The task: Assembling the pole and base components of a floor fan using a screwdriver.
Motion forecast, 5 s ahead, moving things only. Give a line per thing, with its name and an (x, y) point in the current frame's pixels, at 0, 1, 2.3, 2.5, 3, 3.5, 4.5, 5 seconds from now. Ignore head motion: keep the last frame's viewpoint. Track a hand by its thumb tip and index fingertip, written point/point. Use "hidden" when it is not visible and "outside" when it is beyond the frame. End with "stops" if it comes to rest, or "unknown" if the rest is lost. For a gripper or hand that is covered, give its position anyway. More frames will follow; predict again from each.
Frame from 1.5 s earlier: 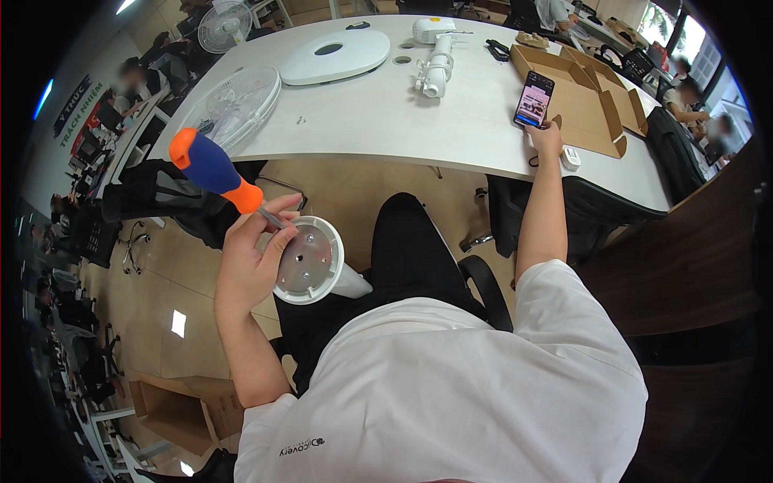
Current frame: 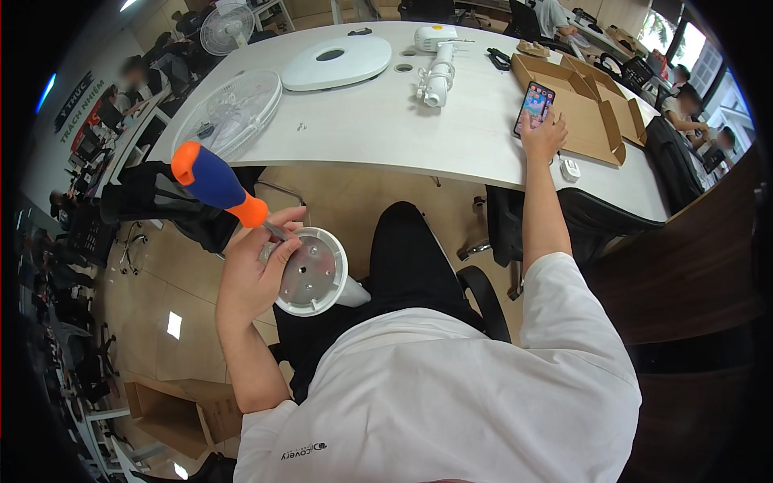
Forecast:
orange and blue screwdriver: (232, 196) (284, 175) (320, 172) (316, 182) (307, 168) (312, 167) (313, 176) (306, 174)
white fan pole with round flange: (315, 273) (337, 259) stops
left hand: (293, 242)/(298, 219) (324, 225)/(336, 193) (333, 228)/(336, 195) (331, 225)/(334, 193) (335, 225)/(324, 206) (332, 222)/(321, 209) (335, 224)/(326, 205) (335, 226)/(339, 177)
right hand: (525, 113)/(550, 107) (271, 173)/(193, 145) (300, 197)/(299, 157) (301, 178)/(321, 136) (296, 164)/(306, 138) (314, 161)/(295, 142) (282, 172)/(311, 135) (312, 172)/(318, 135)

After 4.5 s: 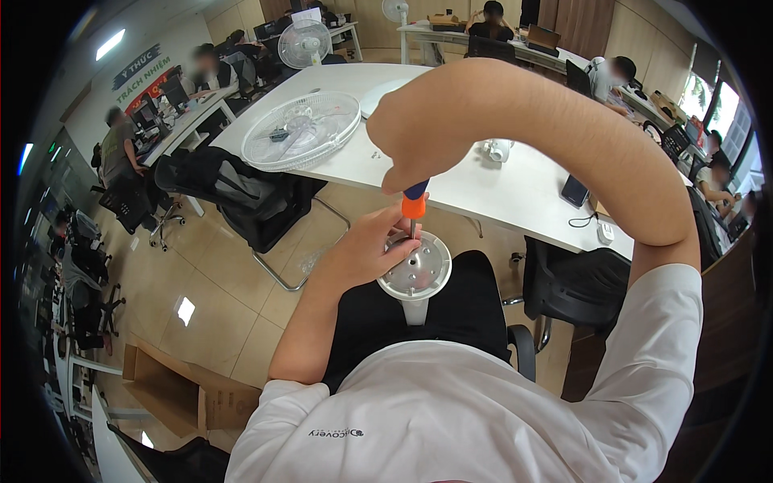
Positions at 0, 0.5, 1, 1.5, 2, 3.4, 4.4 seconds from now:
orange and blue screwdriver: (414, 197) (408, 194) (412, 200) (418, 193) (422, 193) (426, 187) (428, 182)
left hand: (415, 243)/(412, 225) (414, 245)/(426, 204) (420, 244)/(432, 207) (420, 244)/(430, 209) (421, 243)/(416, 229) (421, 246)/(424, 220) (405, 242)/(409, 208)
right hand: (403, 185)/(428, 163) (426, 192)/(433, 164) (405, 209)/(437, 175) (406, 194)/(442, 168) (412, 190)/(447, 170) (418, 184)/(452, 179) (424, 179)/(472, 157)

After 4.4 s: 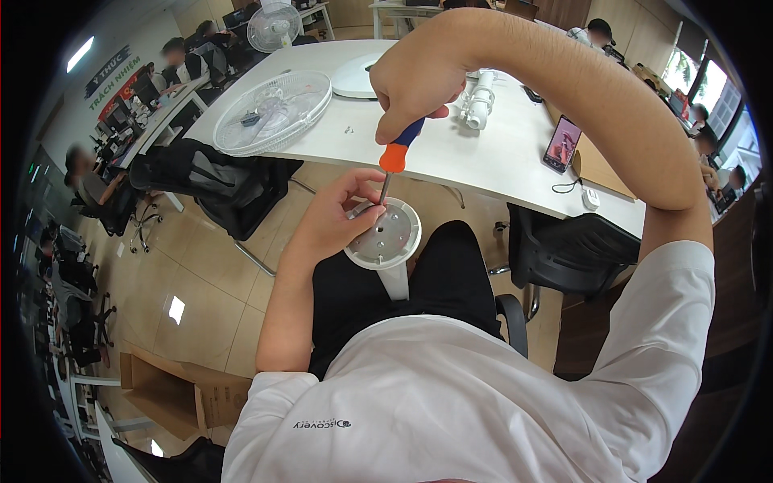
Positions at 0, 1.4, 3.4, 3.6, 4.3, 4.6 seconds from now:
orange and blue screwdriver: (397, 147) (402, 152) hidden (417, 156) stops
left hand: (380, 215)/(383, 178) (366, 218)/(385, 203) (374, 220)/(393, 210) unknown
right hand: (392, 144)/(444, 119) (406, 164)/(460, 124) unknown

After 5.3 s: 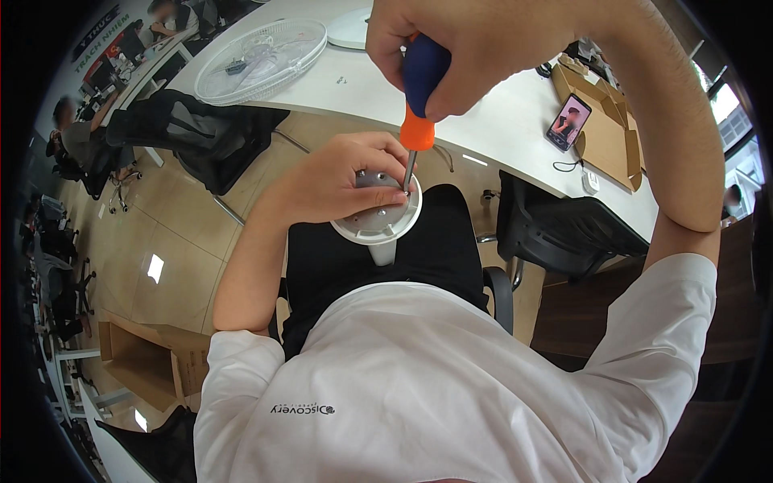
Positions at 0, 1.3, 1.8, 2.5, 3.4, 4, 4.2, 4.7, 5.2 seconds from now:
orange and blue screwdriver: (420, 109) (421, 127) (413, 117) (422, 119) (423, 111) (415, 98) (414, 103) (410, 112) (421, 114)
left hand: (398, 205)/(403, 193) (405, 202)/(404, 193) (404, 201)/(405, 192) (410, 204)/(409, 195) (402, 201)/(407, 192) (406, 197)/(408, 187) (406, 196)/(410, 186) (412, 190)/(416, 182) (412, 192)/(417, 185)
right hand: (451, 118)/(469, 84) (431, 105)/(487, 78) (411, 100)/(504, 77) (410, 86)/(517, 75) (429, 102)/(481, 82) (416, 80)/(455, 43) (429, 96)/(462, 52) (437, 132)/(499, 88) (436, 139)/(507, 102)

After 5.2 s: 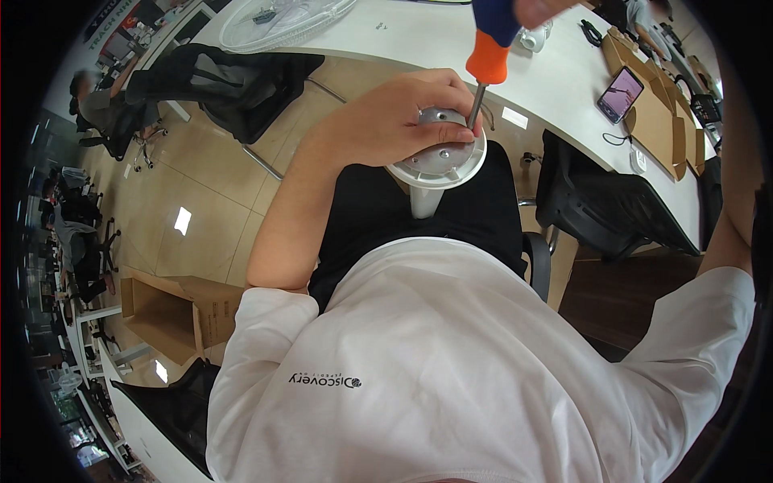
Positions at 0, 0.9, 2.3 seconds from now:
left hand: (465, 140)/(470, 133) (461, 127)/(469, 125) (497, 118)/(486, 105)
right hand: (511, 76)/(583, 53) (492, 36)/(596, 36) (461, 11)/(585, 5)

